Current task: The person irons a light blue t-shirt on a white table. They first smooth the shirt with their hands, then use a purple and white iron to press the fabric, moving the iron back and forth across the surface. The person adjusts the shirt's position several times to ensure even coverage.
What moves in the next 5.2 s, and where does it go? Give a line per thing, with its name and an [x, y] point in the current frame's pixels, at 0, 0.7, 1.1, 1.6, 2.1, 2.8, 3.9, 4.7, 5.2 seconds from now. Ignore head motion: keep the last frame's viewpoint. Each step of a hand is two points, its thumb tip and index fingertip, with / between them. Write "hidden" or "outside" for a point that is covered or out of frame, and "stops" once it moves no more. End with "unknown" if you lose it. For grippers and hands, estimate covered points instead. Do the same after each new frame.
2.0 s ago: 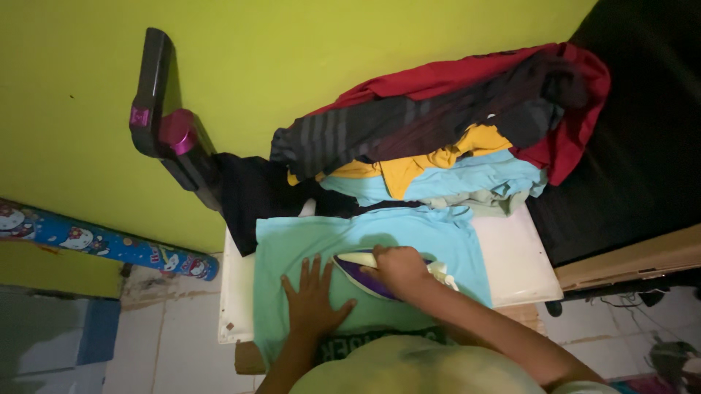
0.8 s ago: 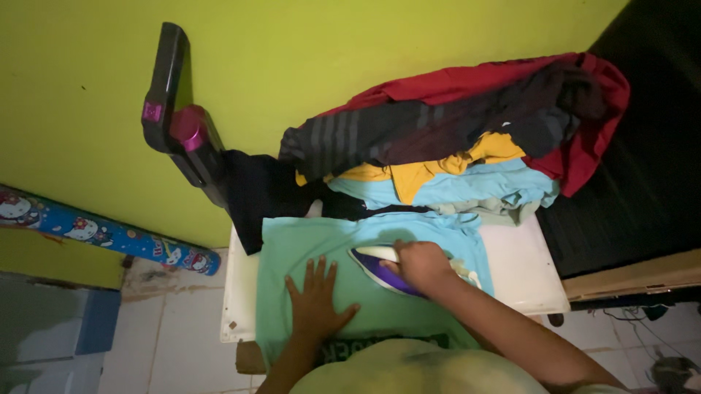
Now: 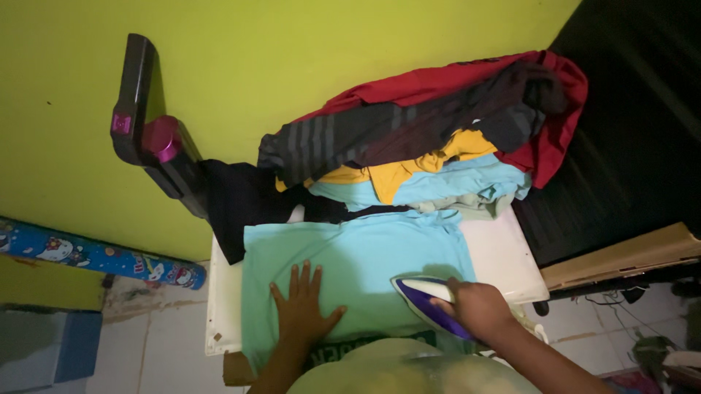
purple and white iron: [442, 308] [396, 258] [425, 272] [455, 295] [438, 252] [497, 275] [370, 269] [368, 267] [366, 261]
black garment: [245, 200] [245, 200] [245, 200] [245, 200] [245, 200] [245, 200] [245, 200] [253, 179] [251, 186]
left hand: [343, 309]/[317, 266] [345, 309]/[318, 264] [345, 310]/[318, 265] [345, 308]/[319, 265] [346, 310]/[320, 264] [343, 309]/[318, 267] [278, 262]/[269, 238] [258, 199]/[259, 187] [312, 240]/[322, 225]
right hand: [434, 301]/[449, 290] [382, 251]/[401, 244] [410, 263]/[431, 257] [446, 287]/[465, 282] [422, 240]/[442, 236] [484, 254]/[509, 255] [358, 266]/[376, 253] [358, 268]/[376, 257] [353, 254]/[375, 247]

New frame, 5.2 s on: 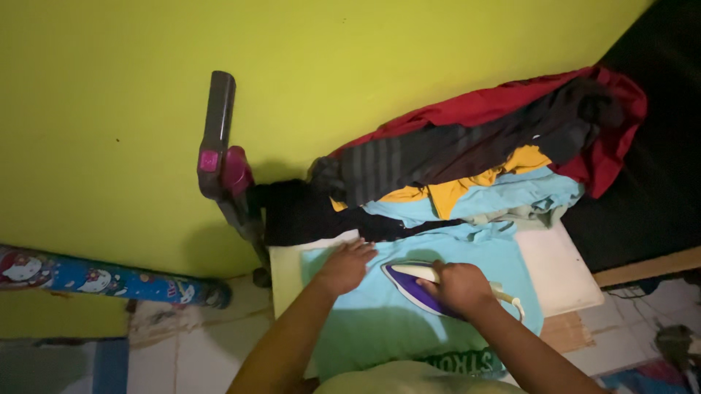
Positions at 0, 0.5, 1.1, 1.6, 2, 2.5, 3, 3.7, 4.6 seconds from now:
purple and white iron: [432, 289] [431, 291] [405, 301] [370, 333] [369, 325] [361, 301] [370, 321] [363, 297] [354, 269]
left hand: [366, 266]/[374, 250] [323, 278]/[326, 254] [327, 359]/[306, 303] [326, 368]/[305, 304] [333, 358]/[302, 302] stops
right hand: [419, 283]/[438, 274] [420, 286]/[438, 274] [397, 305]/[407, 283] [358, 343]/[375, 321] [360, 336]/[372, 312] [347, 301]/[361, 281] [360, 332]/[373, 307] [350, 304]/[364, 282] [336, 265]/[356, 250]

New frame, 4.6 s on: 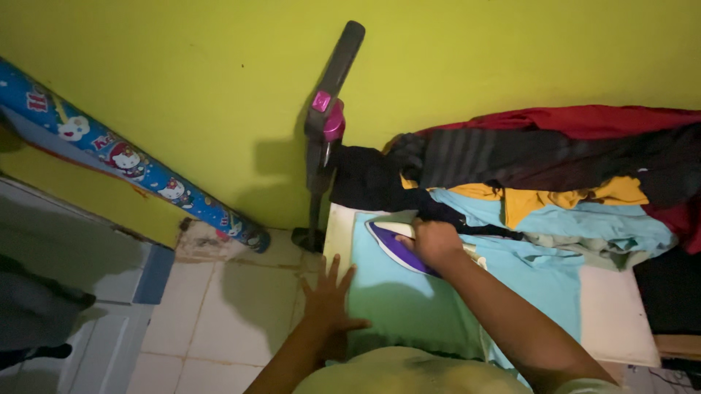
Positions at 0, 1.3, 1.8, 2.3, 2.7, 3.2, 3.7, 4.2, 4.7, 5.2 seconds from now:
purple and white iron: [412, 248] [410, 263] [433, 312] [539, 308] [566, 289] [561, 297] [466, 322] [458, 275] [461, 300] [487, 331]
left hand: [368, 329]/[351, 266] [368, 329]/[350, 266] [365, 328]/[348, 264] [363, 333]/[346, 268] [367, 341]/[347, 273] [399, 306]/[388, 271] stops
right hand: [396, 239]/[417, 231] [395, 260]/[416, 252] [420, 322]/[435, 304] [531, 299]/[550, 293] [555, 271]/[574, 267] [550, 278]/[567, 275] [456, 332]/[470, 314] [443, 272]/[457, 258] [446, 307]/[460, 289] [479, 341]/[489, 321]

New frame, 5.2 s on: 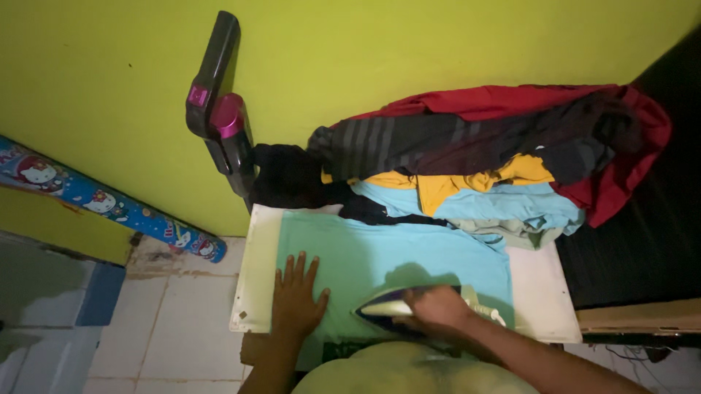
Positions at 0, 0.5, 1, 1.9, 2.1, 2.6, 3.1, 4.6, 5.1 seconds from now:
purple and white iron: [407, 311] [414, 258] [427, 316] [454, 265] [458, 272] [472, 333] [481, 306] [381, 262] [365, 291]
left hand: [326, 290]/[314, 256] [325, 290]/[312, 256] [325, 291]/[313, 257] [325, 292]/[313, 259] [325, 292]/[313, 258] [325, 290]/[313, 256] [325, 292]/[314, 258] [310, 289]/[288, 259] [309, 288]/[284, 259]
right hand: [398, 322]/[411, 302] [400, 255]/[416, 245] [417, 324]/[435, 307] [442, 256]/[461, 247] [449, 262]/[467, 253] [467, 335]/[485, 319] [476, 300]/[495, 291] [367, 262]/[383, 247] [353, 303]/[366, 283]

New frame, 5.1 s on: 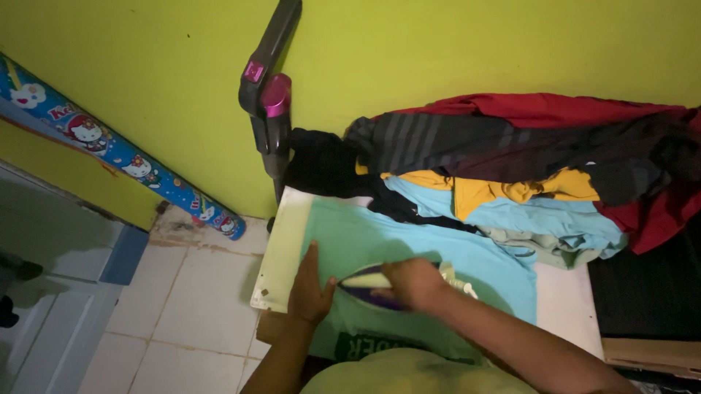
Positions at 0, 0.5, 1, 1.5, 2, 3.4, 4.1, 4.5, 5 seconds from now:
purple and white iron: [389, 286] [374, 274] [366, 282] [363, 241] [390, 253] [475, 291] [514, 294] [482, 288] [364, 280]
light blue printed t-shirt: [416, 285] [416, 285] [416, 285] [416, 285] [416, 285] [416, 285] [416, 285] [416, 285] [410, 297]
left hand: [334, 275]/[312, 243] [335, 277]/[305, 243] [334, 281]/[302, 243] [341, 282]/[316, 243] [345, 274]/[331, 242] [344, 273]/[329, 240] [342, 276]/[329, 242] [334, 269]/[327, 241] [329, 254]/[327, 246]
right hand: [375, 295]/[389, 278] [360, 282]/[377, 262] [353, 296]/[366, 273] [347, 236]/[367, 225] [374, 247]/[392, 240] [467, 280]/[490, 276] [501, 274]/[523, 271] [485, 268]/[490, 276] [371, 270]/[371, 265]

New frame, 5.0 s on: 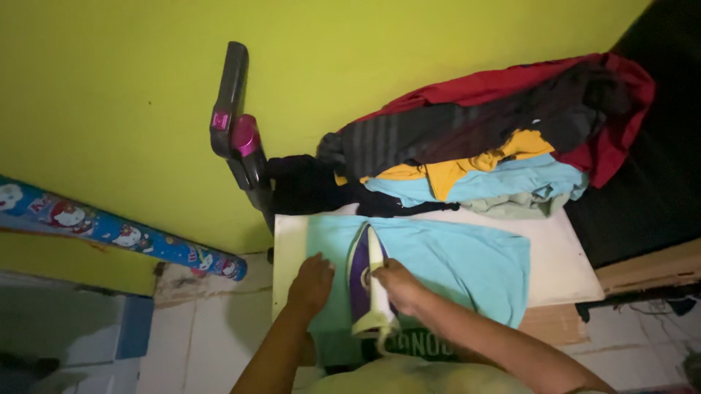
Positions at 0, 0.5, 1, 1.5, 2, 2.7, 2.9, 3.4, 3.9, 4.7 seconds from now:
purple and white iron: [370, 282] [365, 287] [365, 287] [365, 287] [363, 293] [343, 292] [362, 282] [382, 273] [333, 273] [391, 281]
left hand: [331, 267]/[327, 260] [341, 283]/[329, 264] [341, 278]/[331, 266] [334, 274]/[331, 271] [374, 282]/[355, 264] [351, 288]/[345, 269] [378, 278]/[363, 261] [403, 262]/[382, 251] [347, 258]/[325, 247] [414, 273]/[394, 259]
right hand: [374, 271]/[373, 267] [510, 287]/[520, 286] [516, 305]/[517, 315] [509, 255]/[516, 242] [477, 266]/[503, 234] [480, 266]/[505, 233] [480, 265]/[505, 232] [474, 286]/[491, 245] [473, 285]/[487, 238] [474, 286]/[488, 240]

